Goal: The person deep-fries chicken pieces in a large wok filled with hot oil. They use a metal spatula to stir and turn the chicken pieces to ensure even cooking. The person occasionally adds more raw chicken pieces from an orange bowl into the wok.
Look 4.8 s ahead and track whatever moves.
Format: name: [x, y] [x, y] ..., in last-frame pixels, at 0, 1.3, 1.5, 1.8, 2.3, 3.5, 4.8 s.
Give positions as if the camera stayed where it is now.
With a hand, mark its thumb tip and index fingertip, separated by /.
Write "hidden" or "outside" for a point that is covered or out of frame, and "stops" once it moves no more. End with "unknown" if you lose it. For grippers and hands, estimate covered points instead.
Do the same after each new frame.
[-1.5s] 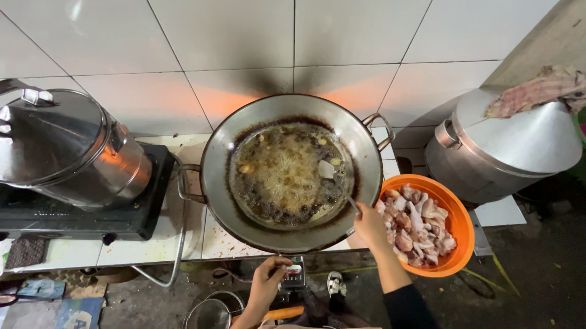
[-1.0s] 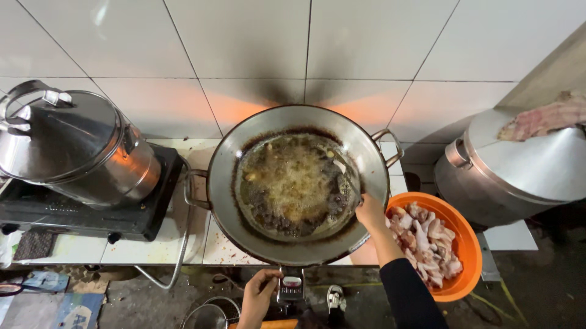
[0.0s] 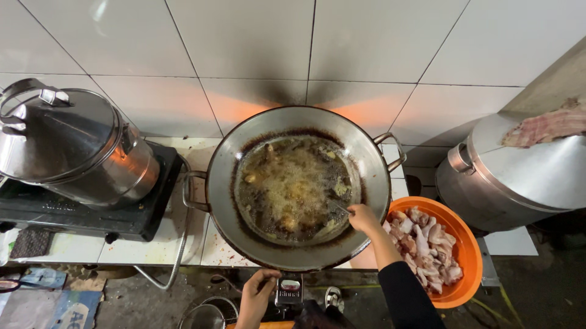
metal spatula: [341, 207] [330, 230] [323, 228] [318, 224] [326, 220] [347, 211] [292, 230]
left hand: [273, 279]/[279, 277] [282, 284]/[288, 281] [287, 285]/[292, 281] [286, 288]/[292, 284] stops
right hand: [349, 214]/[348, 208] [351, 243]/[346, 235] [337, 235]/[331, 230] [325, 228]/[326, 229] [335, 222]/[334, 228] [365, 232]/[363, 233] [307, 244]/[308, 243]

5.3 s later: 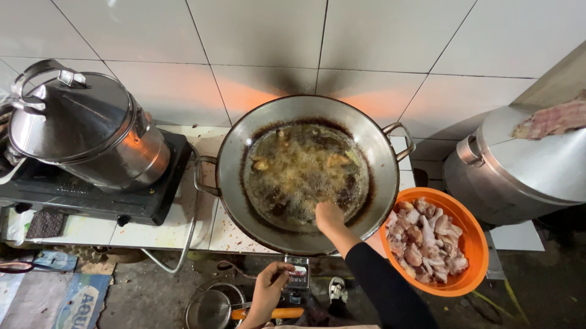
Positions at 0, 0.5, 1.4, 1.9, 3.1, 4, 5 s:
metal spatula: [317, 201] [322, 185] [315, 195] [342, 194] [313, 162] [290, 154] [306, 191]
right hand: [323, 211]/[323, 214] [338, 206]/[338, 207] [341, 212]/[334, 219] [357, 215]/[357, 220] [320, 171]/[320, 177] [303, 169]/[303, 168] [322, 208]/[327, 203]

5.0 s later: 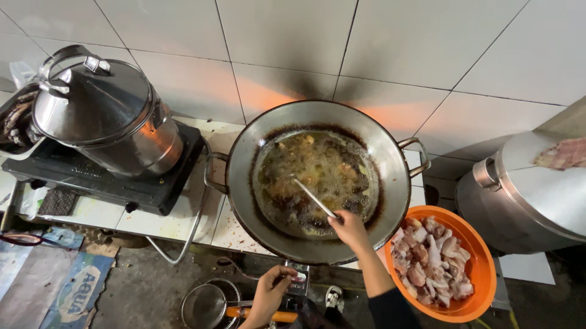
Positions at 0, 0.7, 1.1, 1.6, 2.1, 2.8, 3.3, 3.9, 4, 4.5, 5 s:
metal spatula: [314, 198] [339, 205] [353, 221] [358, 220] [375, 222] [346, 233] [337, 231] [343, 229] [347, 225] [377, 185] [357, 202]
right hand: [329, 217]/[334, 213] [353, 227]/[355, 221] [366, 238]/[367, 233] [374, 240]/[375, 234] [383, 233]/[383, 234] [361, 242]/[367, 254] [350, 247]/[356, 251] [359, 247]/[362, 244] [364, 244]/[368, 242] [385, 207]/[389, 204] [362, 210]/[364, 210]

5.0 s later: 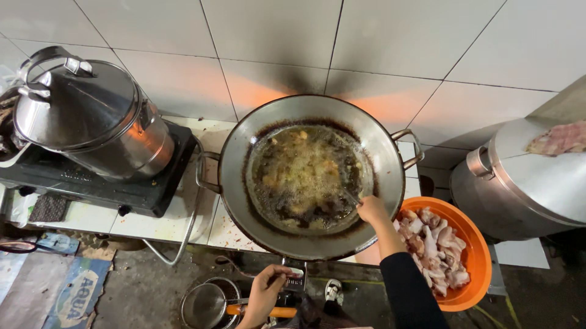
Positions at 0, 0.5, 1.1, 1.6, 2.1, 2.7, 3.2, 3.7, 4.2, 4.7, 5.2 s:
metal spatula: [352, 196] [344, 202] [339, 217] [341, 225] [350, 218] [324, 203] [343, 214] [344, 222] [354, 218] [354, 217] [355, 197]
golden fried chicken pieces: [304, 175] [299, 175] [294, 182] stops
right hand: [356, 204]/[359, 204] [351, 210]/[354, 209] [351, 225]/[352, 221] [363, 236]/[361, 229] [375, 233]/[371, 224] [349, 224]/[341, 213] [370, 231]/[362, 222] [372, 236]/[361, 227] [394, 238]/[379, 227] [387, 238]/[378, 227] [386, 217]/[378, 208]

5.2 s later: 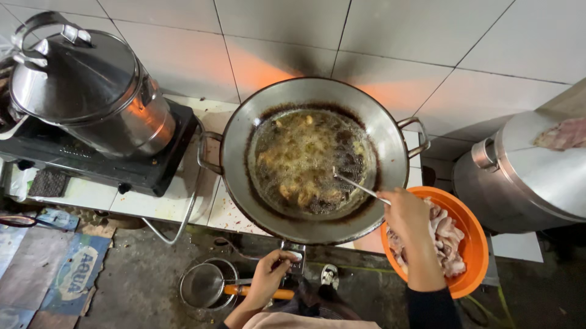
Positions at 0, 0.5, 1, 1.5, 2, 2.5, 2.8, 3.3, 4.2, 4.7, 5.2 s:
metal spatula: [357, 186] [315, 128] [330, 141] [351, 155] [366, 172] [371, 180] [384, 186] [371, 193] [365, 182] [350, 176] [370, 172]
left hand: [289, 262]/[295, 259] [279, 255]/[284, 251] [275, 252]/[280, 250] [278, 254]/[282, 249] [282, 259]/[287, 256] [284, 261]/[290, 258] [286, 260]/[292, 259] [288, 260]/[294, 258] [288, 261]/[294, 260] [287, 263]/[294, 260] [284, 264]/[290, 262]
right hand: [388, 206]/[380, 197] [335, 149]/[328, 136] [343, 150]/[333, 141] [364, 165]/[357, 159] [380, 182]/[372, 178] [394, 194]/[386, 185] [399, 200]/[394, 188] [385, 209]/[383, 201] [376, 195]/[375, 187] [359, 191]/[357, 183] [375, 182]/[375, 175]

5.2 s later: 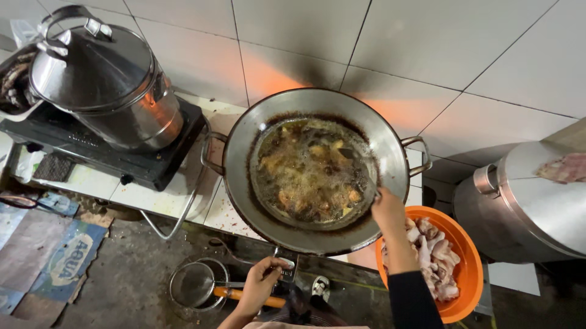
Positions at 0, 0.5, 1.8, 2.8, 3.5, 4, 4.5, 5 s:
metal spatula: [374, 186] [370, 205] [375, 212] [327, 157] [315, 169] [317, 174] [330, 179] [365, 187]
golden fried chicken pieces: [309, 173] [305, 173] [306, 174] [302, 172] [301, 174] [296, 178] [298, 177] [301, 174]
right hand: [378, 196]/[379, 189] [384, 223]/[383, 224] [401, 231]/[399, 228] [334, 167]/[335, 168] [334, 176]/[332, 173] [340, 187]/[337, 183] [347, 196]/[345, 190] [381, 206]/[380, 207]

